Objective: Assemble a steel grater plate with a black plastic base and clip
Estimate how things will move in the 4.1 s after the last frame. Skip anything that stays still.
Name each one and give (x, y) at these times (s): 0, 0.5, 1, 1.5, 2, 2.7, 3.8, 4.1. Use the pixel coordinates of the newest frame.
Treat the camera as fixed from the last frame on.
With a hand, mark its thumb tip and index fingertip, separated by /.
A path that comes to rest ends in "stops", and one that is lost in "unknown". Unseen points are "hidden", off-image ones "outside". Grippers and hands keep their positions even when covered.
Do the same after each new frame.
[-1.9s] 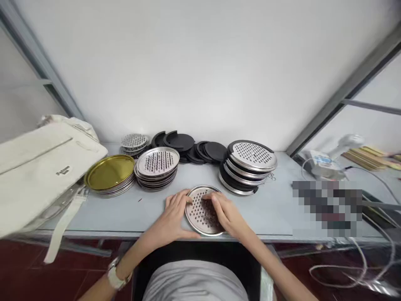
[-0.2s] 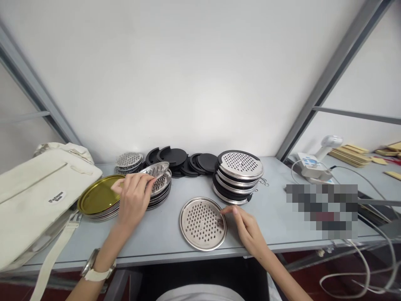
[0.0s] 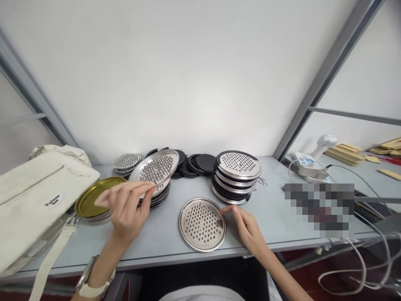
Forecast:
perforated steel grater plate: (155, 170) (198, 212) (204, 220) (202, 222) (200, 222) (199, 217) (199, 221) (202, 219)
left hand: (152, 190)/(151, 189) (176, 202)/(177, 210) (184, 218)/(183, 219) (185, 225)/(181, 214) (185, 223)/(182, 213) (189, 227)/(180, 209) (186, 219)/(178, 224) (186, 222)/(180, 226)
right hand: (233, 210)/(223, 214) (228, 214)/(225, 211) (227, 214)/(226, 211) (225, 216)/(222, 211) (221, 213)/(217, 210) (216, 214)/(213, 201) (207, 224)/(207, 202) (219, 212)/(217, 198)

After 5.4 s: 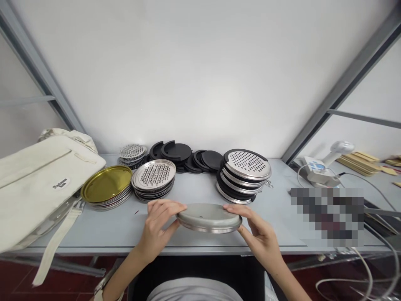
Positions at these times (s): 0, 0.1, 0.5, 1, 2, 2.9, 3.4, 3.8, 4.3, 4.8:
perforated steel grater plate: (209, 229) (209, 232) (207, 235) (202, 201) (199, 205) stops
small metal wire clip: hidden hidden hidden hidden hidden (266, 189) (272, 184) (269, 185) (252, 191) (219, 203)
left hand: (181, 217)/(186, 210) (181, 216)/(186, 209) (177, 213)/(185, 209) (182, 210)/(185, 200) (187, 209)/(178, 200) (185, 213)/(179, 203) (185, 213)/(179, 203) (186, 213)/(179, 203) (182, 211)/(178, 201) (215, 212)/(219, 202)
right hand: (235, 223)/(228, 213) (236, 225)/(229, 214) (236, 227)/(228, 216) (222, 221)/(214, 217) (267, 207)/(264, 213) (266, 193)/(267, 195) (276, 185)/(279, 188) (272, 188)/(275, 190) unknown

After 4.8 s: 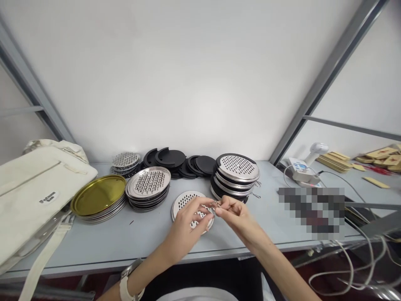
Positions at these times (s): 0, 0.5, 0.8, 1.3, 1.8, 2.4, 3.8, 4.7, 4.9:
small metal wire clip: (213, 207) (197, 207) (197, 208) (198, 208) (203, 207) (200, 207) (199, 214) stops
left hand: (210, 215)/(213, 205) (193, 208)/(194, 207) (194, 210)/(195, 206) (197, 212)/(197, 210) (196, 210)/(194, 211) (196, 209)/(198, 211) (195, 213)/(198, 207) (196, 214)/(198, 217) (196, 213)/(199, 214)
right hand: (219, 212)/(227, 213) (201, 207)/(202, 209) (203, 211)/(199, 210) (202, 212)/(202, 211) (207, 208)/(208, 210) (205, 211)/(206, 212) (202, 217)/(202, 219) stops

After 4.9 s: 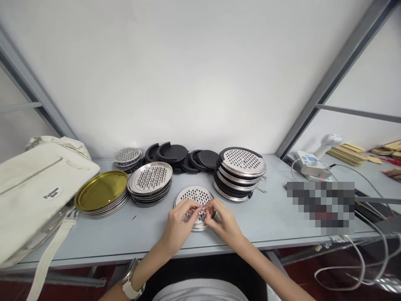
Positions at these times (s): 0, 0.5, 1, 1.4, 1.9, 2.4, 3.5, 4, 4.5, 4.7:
left hand: (198, 209)/(202, 210) (198, 209)/(201, 210) (197, 210)/(201, 210) (198, 208)/(198, 207) (199, 209)/(198, 208) (198, 208)/(197, 206) (199, 209)/(195, 206) (200, 209)/(195, 207) (198, 209)/(195, 209) (196, 206)/(193, 204)

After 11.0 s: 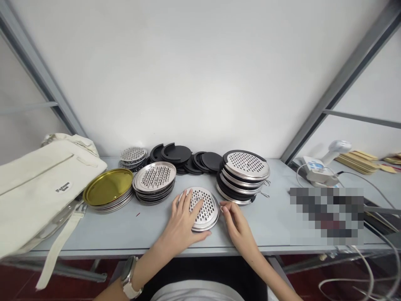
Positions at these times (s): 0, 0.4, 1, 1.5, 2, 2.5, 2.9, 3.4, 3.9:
perforated steel grater plate: (199, 208) (197, 208) (197, 208) (197, 208) (195, 207) (197, 207) (204, 211) (255, 214) (225, 232)
small metal wire clip: (221, 207) (221, 209) (249, 208) (249, 210) (249, 210) (249, 210) (249, 210) hidden hidden
round black plastic base: (177, 153) (177, 153) (177, 153) (177, 153) (178, 152) (183, 136) (169, 204) (198, 233) (194, 226)
left hand: (207, 232)/(204, 201) (203, 231)/(203, 202) (202, 231)/(202, 201) (170, 151)/(169, 152) (168, 150)/(164, 152) (167, 135)/(164, 141) (153, 190)/(147, 190) (179, 217)/(175, 219) (184, 210)/(184, 206)
right hand: (225, 208)/(222, 213) (227, 210)/(228, 219) (248, 206)/(248, 210) (215, 208)/(221, 216) (207, 201)/(220, 213) (208, 200)/(218, 206) (216, 205)/(221, 203) (275, 224)/(278, 209) (248, 218)/(245, 212)

